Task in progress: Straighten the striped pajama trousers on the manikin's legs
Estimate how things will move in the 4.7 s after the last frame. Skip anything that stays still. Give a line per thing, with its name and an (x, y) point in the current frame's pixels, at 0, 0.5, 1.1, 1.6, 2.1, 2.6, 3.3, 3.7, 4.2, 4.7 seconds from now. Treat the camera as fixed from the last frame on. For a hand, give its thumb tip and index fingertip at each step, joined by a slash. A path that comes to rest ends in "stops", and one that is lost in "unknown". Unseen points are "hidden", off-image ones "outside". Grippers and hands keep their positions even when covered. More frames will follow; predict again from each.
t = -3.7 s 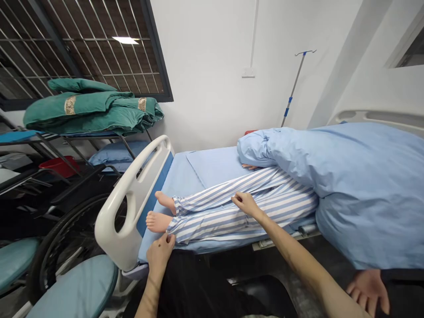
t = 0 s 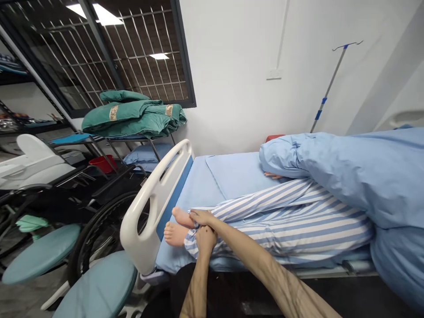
blue-and-white striped pajama trousers: (282, 224) (276, 220) (271, 217) stops
left hand: (213, 228)/(211, 229) (214, 224)/(213, 228) (202, 200)/(203, 207) (206, 203)/(208, 207) stops

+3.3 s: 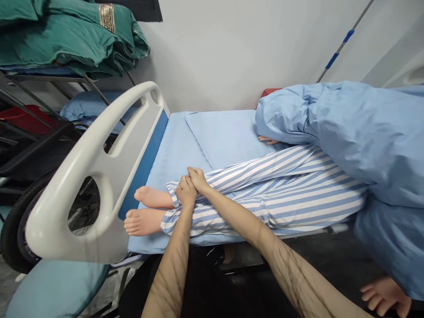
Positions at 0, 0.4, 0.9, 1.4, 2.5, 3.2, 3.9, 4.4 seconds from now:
blue-and-white striped pajama trousers: (268, 195) (269, 195) (267, 194) (269, 194) (277, 194) stops

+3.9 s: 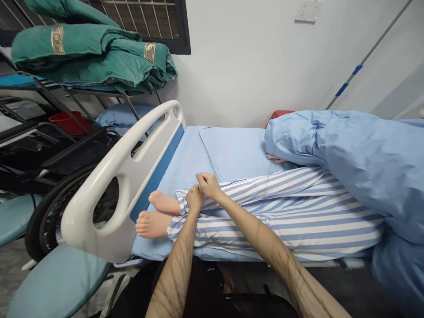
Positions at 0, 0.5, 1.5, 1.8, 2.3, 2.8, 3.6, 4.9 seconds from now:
left hand: (200, 186)/(202, 190) (196, 180)/(198, 187) (203, 184)/(205, 189) (203, 187)/(203, 188) (202, 185)/(205, 190) (204, 177)/(208, 185) (206, 183)/(210, 188) (221, 176)/(225, 185)
right hand: (198, 175)/(204, 186) (203, 178)/(206, 189) (206, 177)/(208, 187) (199, 178)/(202, 186) (204, 180)/(205, 189) (209, 174)/(212, 184) (217, 163)/(221, 174) (225, 170)/(227, 179)

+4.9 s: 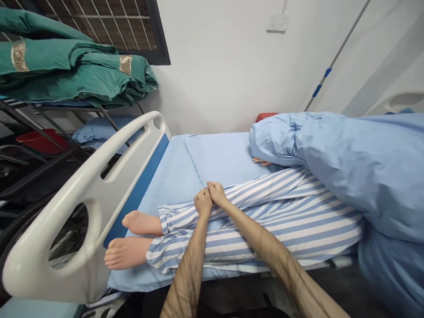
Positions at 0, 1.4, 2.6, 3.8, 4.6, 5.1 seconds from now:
blue-and-white striped pajama trousers: (266, 221) (263, 220) (265, 220) (260, 221) (255, 223) (252, 222)
left hand: (205, 188)/(210, 197) (219, 184)/(221, 193) (221, 181)/(222, 190) (231, 186)/(231, 193) (242, 177)/(243, 185) (242, 180)/(243, 187)
right hand: (208, 181)/(211, 191) (223, 176)/(225, 186) (234, 175)/(237, 185) (246, 170)/(251, 179) (246, 169)/(249, 178) (253, 158)/(257, 168)

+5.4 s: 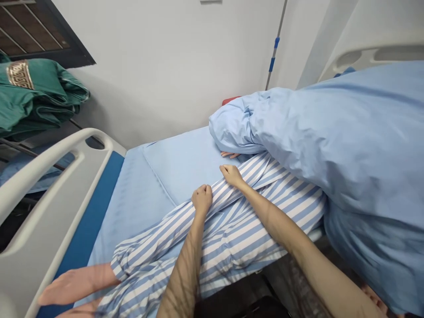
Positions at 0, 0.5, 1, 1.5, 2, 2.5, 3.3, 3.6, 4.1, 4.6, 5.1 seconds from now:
blue-and-white striped pajama trousers: (229, 229) (232, 227) (225, 230) (226, 226) (231, 225) (233, 225) (236, 233) (230, 238) (234, 235) (228, 237) (233, 231)
left hand: (207, 188)/(209, 197) (203, 179)/(203, 191) (215, 182)/(218, 188) (216, 182)/(219, 188) (203, 186)/(202, 195) (143, 232)/(145, 242) (138, 233)/(141, 243) (108, 228)/(110, 244) (144, 228)/(153, 232) (143, 228)/(151, 237) (132, 224)/(134, 236)
right hand: (221, 168)/(226, 177) (220, 167)/(223, 177) (220, 167)/(224, 176) (229, 154)/(233, 164) (230, 162)/(235, 171) (225, 167)/(229, 176) (139, 228)/(144, 239) (138, 226)/(146, 236) (142, 220)/(149, 230) (136, 218)/(148, 226) (151, 215)/(160, 225)

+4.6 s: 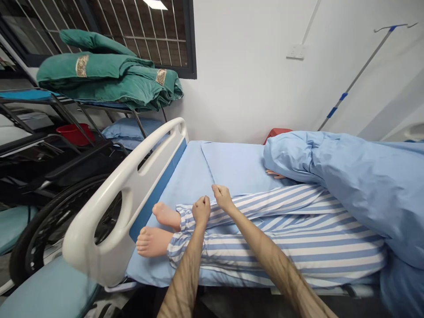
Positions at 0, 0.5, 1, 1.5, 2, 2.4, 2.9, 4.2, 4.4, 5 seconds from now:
left hand: (205, 197)/(208, 206) (205, 188)/(205, 197) (214, 197)/(217, 203) (214, 198)/(217, 204) (215, 193)/(215, 200) (221, 187)/(220, 194) (224, 192)/(222, 199) (231, 188)/(233, 197) (232, 188)/(233, 197) (234, 192)/(233, 200)
right hand: (213, 185)/(217, 195) (217, 189)/(219, 199) (218, 188)/(222, 197) (223, 181)/(229, 191) (226, 187)/(230, 197) (226, 186)/(229, 196) (229, 180)/(233, 190) (235, 183)/(237, 191) (236, 177)/(241, 186) (240, 183)/(242, 193)

